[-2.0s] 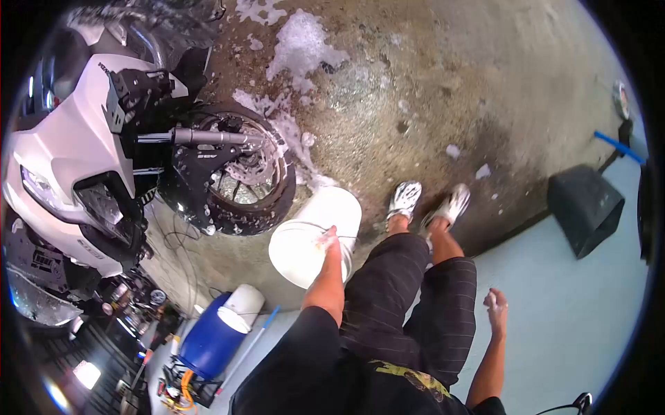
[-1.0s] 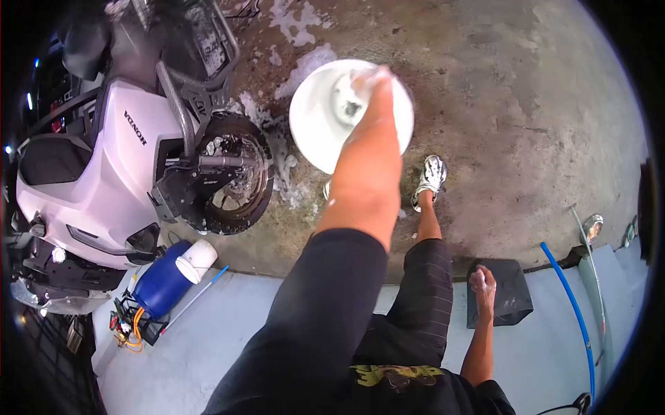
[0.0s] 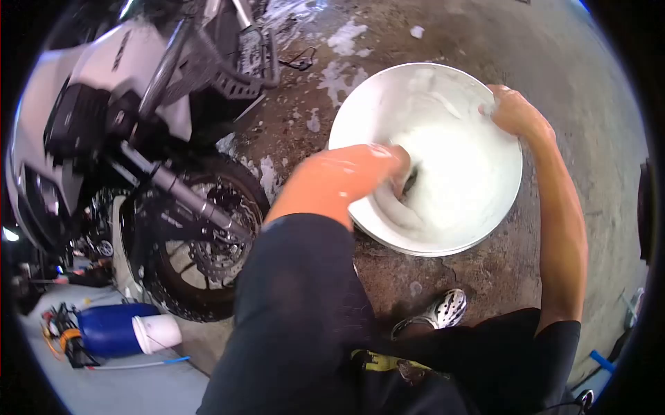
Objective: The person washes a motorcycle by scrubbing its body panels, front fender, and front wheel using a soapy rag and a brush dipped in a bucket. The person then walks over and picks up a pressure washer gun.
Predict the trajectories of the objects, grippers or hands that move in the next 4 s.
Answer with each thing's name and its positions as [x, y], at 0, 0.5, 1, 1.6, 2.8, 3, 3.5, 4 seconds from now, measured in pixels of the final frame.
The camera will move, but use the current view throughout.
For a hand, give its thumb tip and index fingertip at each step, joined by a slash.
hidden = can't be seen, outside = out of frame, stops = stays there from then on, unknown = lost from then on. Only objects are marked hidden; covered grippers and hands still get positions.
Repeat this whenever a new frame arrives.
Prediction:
white plastic bucket: [426, 160] [446, 145] stops
grey soapy rag: [407, 182] [458, 116] [285, 1] [237, 185] hidden hidden [228, 125] [212, 133]
left hand: [392, 194]/[398, 183] [468, 75]/[465, 75] outside [231, 175]/[244, 162] [208, 104]/[217, 97] [223, 115]/[232, 112] [201, 127]/[220, 106] [176, 147]/[194, 119]
right hand: [484, 109]/[484, 88] [492, 74]/[490, 49] outside [238, 228]/[237, 192] [495, 88]/[497, 64] [487, 86]/[489, 66] [493, 87]/[496, 63] [491, 90]/[495, 64]

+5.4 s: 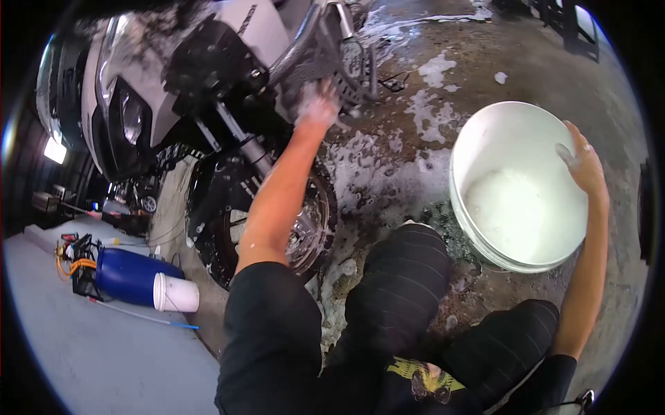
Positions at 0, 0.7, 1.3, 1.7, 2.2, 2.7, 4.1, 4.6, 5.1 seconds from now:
grey soapy rag: [314, 100] [336, 118] [332, 133] [302, 137] [231, 200] [243, 180] [304, 213] [314, 187] [338, 227]
left hand: [330, 105]/[323, 97] [343, 122]/[352, 106] [340, 143]/[336, 139] [318, 160]/[314, 159] [233, 207]/[224, 175] [253, 182]/[252, 166] [301, 210]/[301, 194] [315, 200]/[318, 182] [337, 225]/[334, 220]
right hand: [565, 146]/[568, 123] [564, 151]/[570, 128] [562, 154]/[566, 133] [566, 150]/[570, 123] [563, 147]/[570, 121] [564, 152]/[571, 123] [564, 151]/[572, 127] [564, 155]/[570, 128] [512, 170]/[506, 165]

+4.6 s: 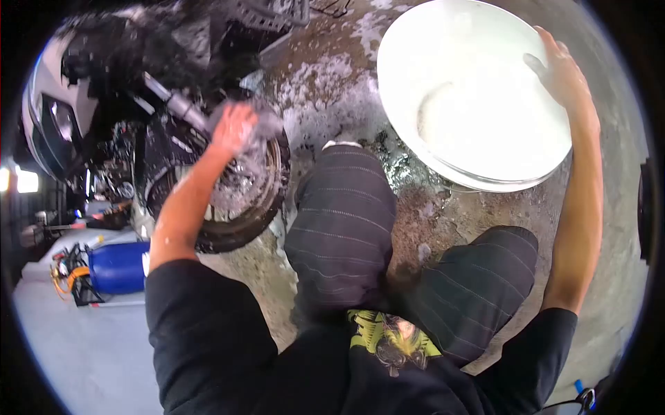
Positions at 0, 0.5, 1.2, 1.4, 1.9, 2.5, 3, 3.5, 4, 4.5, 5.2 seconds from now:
grey soapy rag: [249, 124] [280, 161] [205, 232] [204, 229] [203, 231] [203, 229] stops
black and blue detailing brush: hidden hidden hidden [447, 26] [248, 134] [229, 113] [248, 102] [241, 104] [247, 105] [262, 120] [229, 156]
left hand: [252, 138]/[253, 119] [278, 158]/[276, 155] [198, 224]/[192, 229] [192, 218]/[188, 225] stops
right hand: [531, 56]/[536, 29] [468, 76]/[461, 71] [489, 66]/[476, 53] [429, 8]/outside [252, 130]/[254, 133] [240, 118]/[231, 119] [244, 106]/[246, 110] [238, 104]/[239, 111] [245, 105]/[247, 111] [260, 120]/[263, 127] [226, 151]/[223, 153]

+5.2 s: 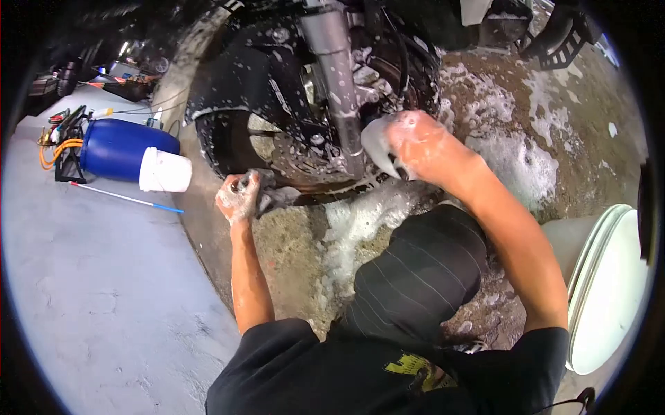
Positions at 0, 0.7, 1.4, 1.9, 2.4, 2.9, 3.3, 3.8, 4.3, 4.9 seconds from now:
grey soapy rag: [268, 193] [265, 188] [273, 186] [372, 128] [402, 109] [384, 107] [399, 158] [247, 139] [262, 177] [407, 146]
black and blue detailing brush: [393, 158] [448, 142] [454, 171] [504, 195] [512, 208] [518, 219] [509, 201] [494, 188] [499, 200] [522, 225]
left hand: [256, 174]/[245, 180] [254, 173]/[244, 177] [256, 169]/[250, 172] [392, 149]/[385, 119] [406, 110]/[393, 103] [396, 124]/[390, 106] [389, 180]/[403, 167] [229, 166]/[244, 143] [254, 190]/[261, 161] [422, 156]/[393, 148]
right hand: [392, 147]/[386, 146] [459, 135]/[442, 120] [450, 176]/[442, 169] [504, 209]/[504, 202] [508, 217]/[506, 204] [515, 223]/[511, 221] [498, 202]/[497, 193] [493, 192]/[490, 189] [496, 194]/[491, 198] [520, 216]/[513, 225]

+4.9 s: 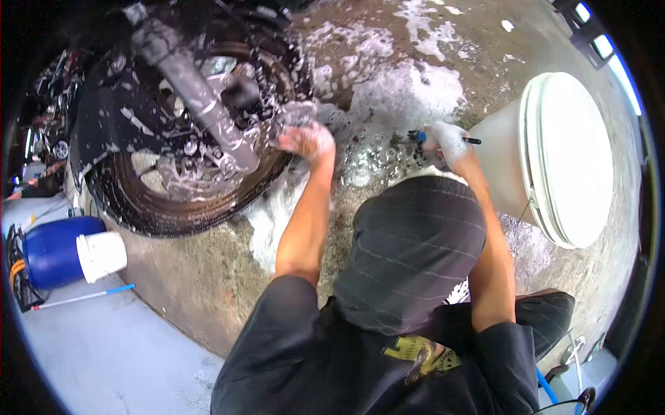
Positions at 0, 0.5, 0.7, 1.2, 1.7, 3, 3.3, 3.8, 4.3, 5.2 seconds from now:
grey soapy rag: [295, 119] [260, 43] [308, 118] [143, 215] [161, 158] [126, 207] [129, 162] [171, 201] [189, 63] [258, 135]
black and blue detailing brush: [443, 138] [459, 141] [477, 107] [605, 165] [597, 163] [592, 148] [602, 169] [601, 164] [600, 165] [561, 154]
left hand: [313, 123]/[282, 128] [291, 37]/[255, 54] [315, 129]/[288, 115] [144, 227]/[128, 201] [128, 151]/[132, 136] [101, 232]/[102, 209] [117, 149]/[129, 128] [178, 183]/[158, 172] [228, 73]/[197, 64] [269, 140]/[258, 120]
right hand: [435, 129]/[433, 142] [460, 129]/[451, 148] [474, 96]/[462, 110] [612, 160]/[607, 168] [604, 159]/[596, 161] [603, 145]/[593, 143] [611, 163]/[598, 160] [612, 159]/[601, 157] [610, 162]/[597, 155] [594, 179]/[591, 168]

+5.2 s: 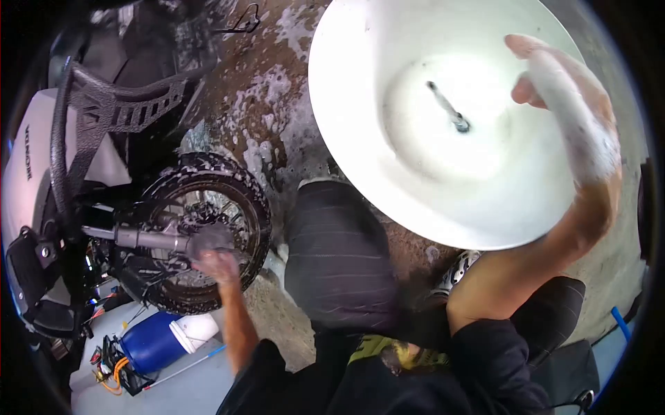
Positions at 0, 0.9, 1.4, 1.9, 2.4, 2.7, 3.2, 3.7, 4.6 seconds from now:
white plastic bucket: [447, 116] [447, 116] [459, 106] [494, 152] outside outside [176, 382] [189, 362] [164, 352]
grey soapy rag: [212, 243] [197, 147] [208, 331] outside outside outside [172, 383] [167, 366] [161, 345]
black and blue detailing brush: [449, 107] [449, 107] [420, 92] [467, 192] outside outside [178, 386] [192, 364] [164, 354]
left hand: [220, 241]/[207, 234] [191, 142]/[190, 133] [200, 348]/[202, 327] outside outside outside outside outside [163, 364]/[168, 364]
right hand: [528, 105]/[520, 81] [546, 91]/[535, 68] [545, 177]/[549, 167] [603, 162]/[581, 163] outside outside [163, 372]/[167, 369] [182, 353]/[185, 350] [131, 278]/[133, 275]

